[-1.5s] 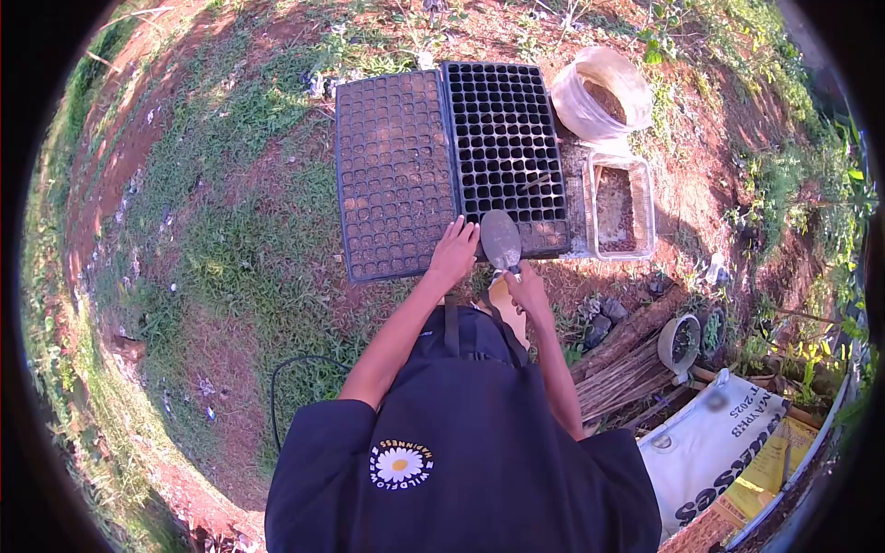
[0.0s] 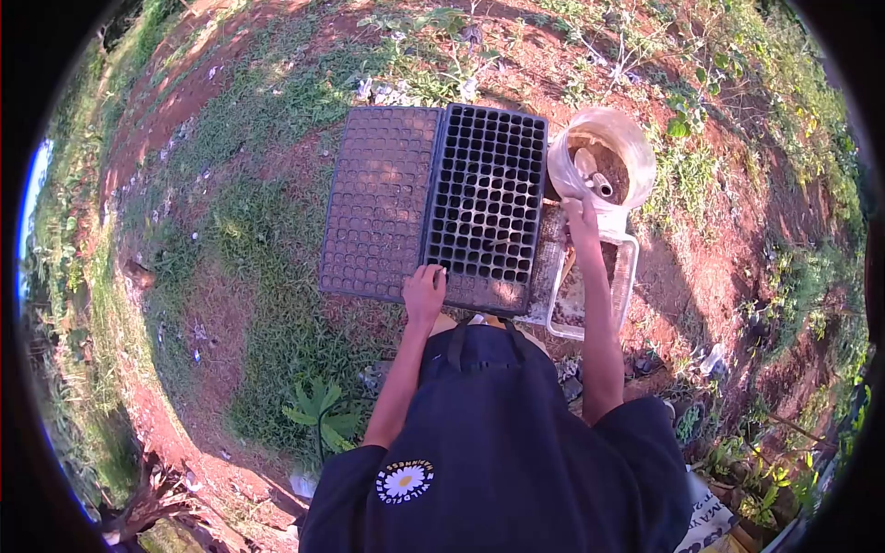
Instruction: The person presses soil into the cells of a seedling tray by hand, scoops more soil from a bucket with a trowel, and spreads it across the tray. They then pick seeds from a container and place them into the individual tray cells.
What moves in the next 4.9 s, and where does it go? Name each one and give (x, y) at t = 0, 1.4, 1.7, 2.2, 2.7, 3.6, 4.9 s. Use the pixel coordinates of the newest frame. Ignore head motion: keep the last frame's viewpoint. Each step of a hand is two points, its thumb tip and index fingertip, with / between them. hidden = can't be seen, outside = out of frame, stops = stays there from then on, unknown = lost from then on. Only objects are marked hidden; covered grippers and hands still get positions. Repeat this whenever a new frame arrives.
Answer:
left hand: (442, 272)/(439, 269) (440, 301)/(452, 265) stops
right hand: (565, 201)/(565, 195) (472, 301)/(472, 291) (468, 299)/(465, 292) (464, 295)/(461, 287) stops

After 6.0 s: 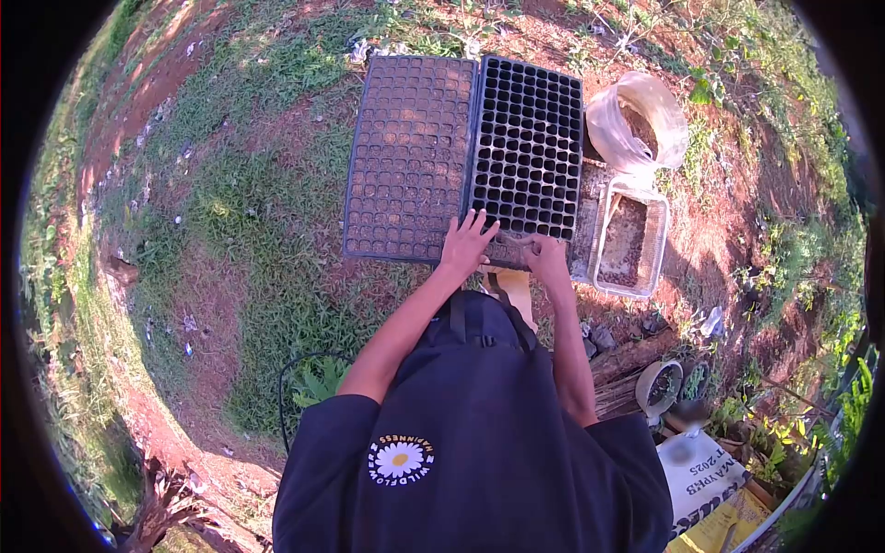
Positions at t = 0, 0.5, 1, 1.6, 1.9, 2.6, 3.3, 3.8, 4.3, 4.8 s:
small wooden stick: (517, 239) (528, 225) (538, 222) stops
right hand: (526, 252)/(522, 243) (538, 223)/(543, 211) (614, 245)/(618, 255) (605, 244)/(609, 239) (602, 246)/(606, 242) (601, 241)/(604, 237) (607, 212)/(610, 206) (619, 213)/(621, 213) (521, 245)/(524, 239) (502, 244)/(506, 239)

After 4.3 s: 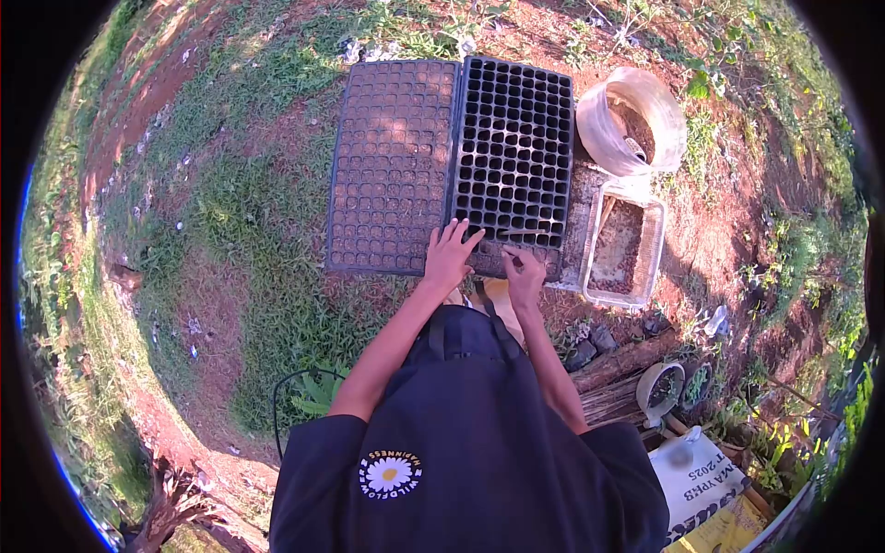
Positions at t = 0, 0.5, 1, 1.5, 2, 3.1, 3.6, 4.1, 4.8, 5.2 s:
right hand: (505, 255)/(509, 249) (487, 254)/(491, 249) (488, 251)/(491, 247) (490, 254)/(491, 246) (489, 251)/(489, 242) (497, 275)/(493, 253) unknown

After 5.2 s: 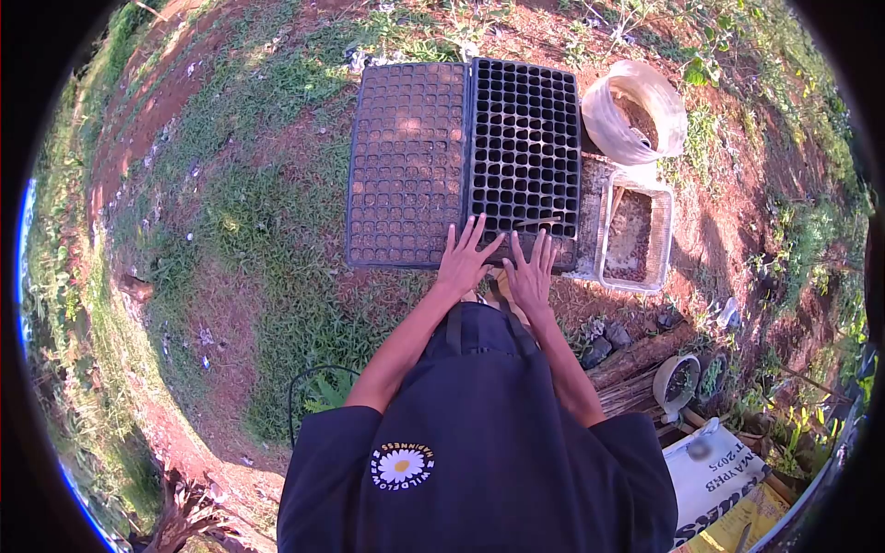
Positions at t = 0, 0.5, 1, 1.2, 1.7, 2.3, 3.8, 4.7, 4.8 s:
metal garden trowel: (635, 134) (635, 134) (635, 134) (635, 134) (635, 134) (635, 134) (640, 131) (623, 116) (628, 116)
small wooden stick: (538, 221) (538, 221) (538, 221) (538, 221) (561, 222) (550, 212) (551, 201) stops
right hand: (505, 260)/(512, 233) (508, 258)/(513, 232) (559, 255)/(570, 238) (546, 224)/(553, 212) (571, 218)/(568, 217) (552, 213)/(556, 202) (644, 137)/(649, 123) (631, 125)/(638, 117) (636, 122)/(644, 111)

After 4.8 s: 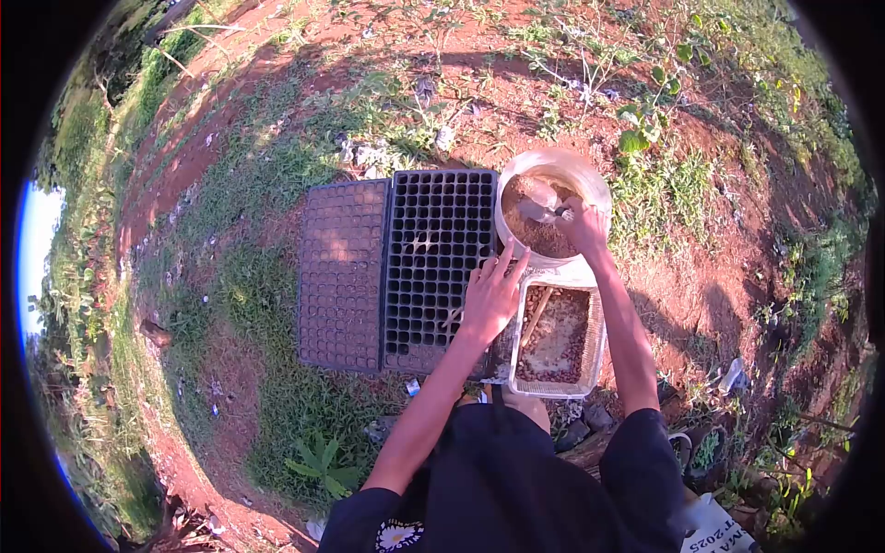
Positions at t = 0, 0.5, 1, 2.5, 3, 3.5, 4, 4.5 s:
metal garden trowel: (542, 213) (554, 217) (560, 218) (556, 191) (571, 193) (580, 205) (576, 215) (545, 219)
left hand: (511, 289)/(527, 253) (470, 312)/(469, 285) (419, 333)/(412, 312) (503, 182)/(500, 182) (537, 173)/(544, 160) (531, 166)/(532, 161) (504, 177)/(499, 187) (497, 182)/(493, 185)
right hand: (553, 217)/(564, 202) (577, 224)/(583, 212) (581, 230)/(589, 217) (571, 226)/(566, 199) (574, 229)/(582, 205) (582, 245)/(593, 223) (580, 236)/(591, 230) (554, 215)/(555, 214)

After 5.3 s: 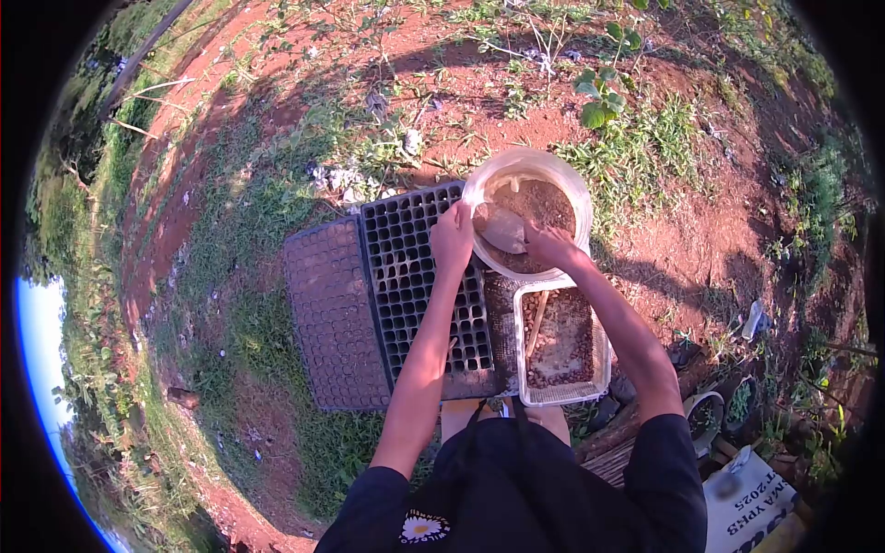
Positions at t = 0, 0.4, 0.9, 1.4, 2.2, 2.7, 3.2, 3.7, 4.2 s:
metal garden trowel: (505, 229) (507, 233) (504, 223) (529, 227) (429, 386) (430, 406) stops
left hand: (465, 206)/(463, 206) (392, 291)/(391, 272) (355, 369)/(352, 356) (343, 368)/(342, 355) (354, 386)/(360, 374) (403, 402)/(405, 384) (403, 401)/(406, 385) (402, 398)/(407, 384) (402, 389)/(406, 379)
right hand: (531, 244)/(528, 222) (531, 247)/(532, 226) (529, 233)/(534, 216) (559, 239)/(566, 222) (463, 415)/(469, 396) (451, 427)/(458, 412) (451, 425)/(456, 410) (451, 423)/(454, 410) (452, 418)/(459, 416)

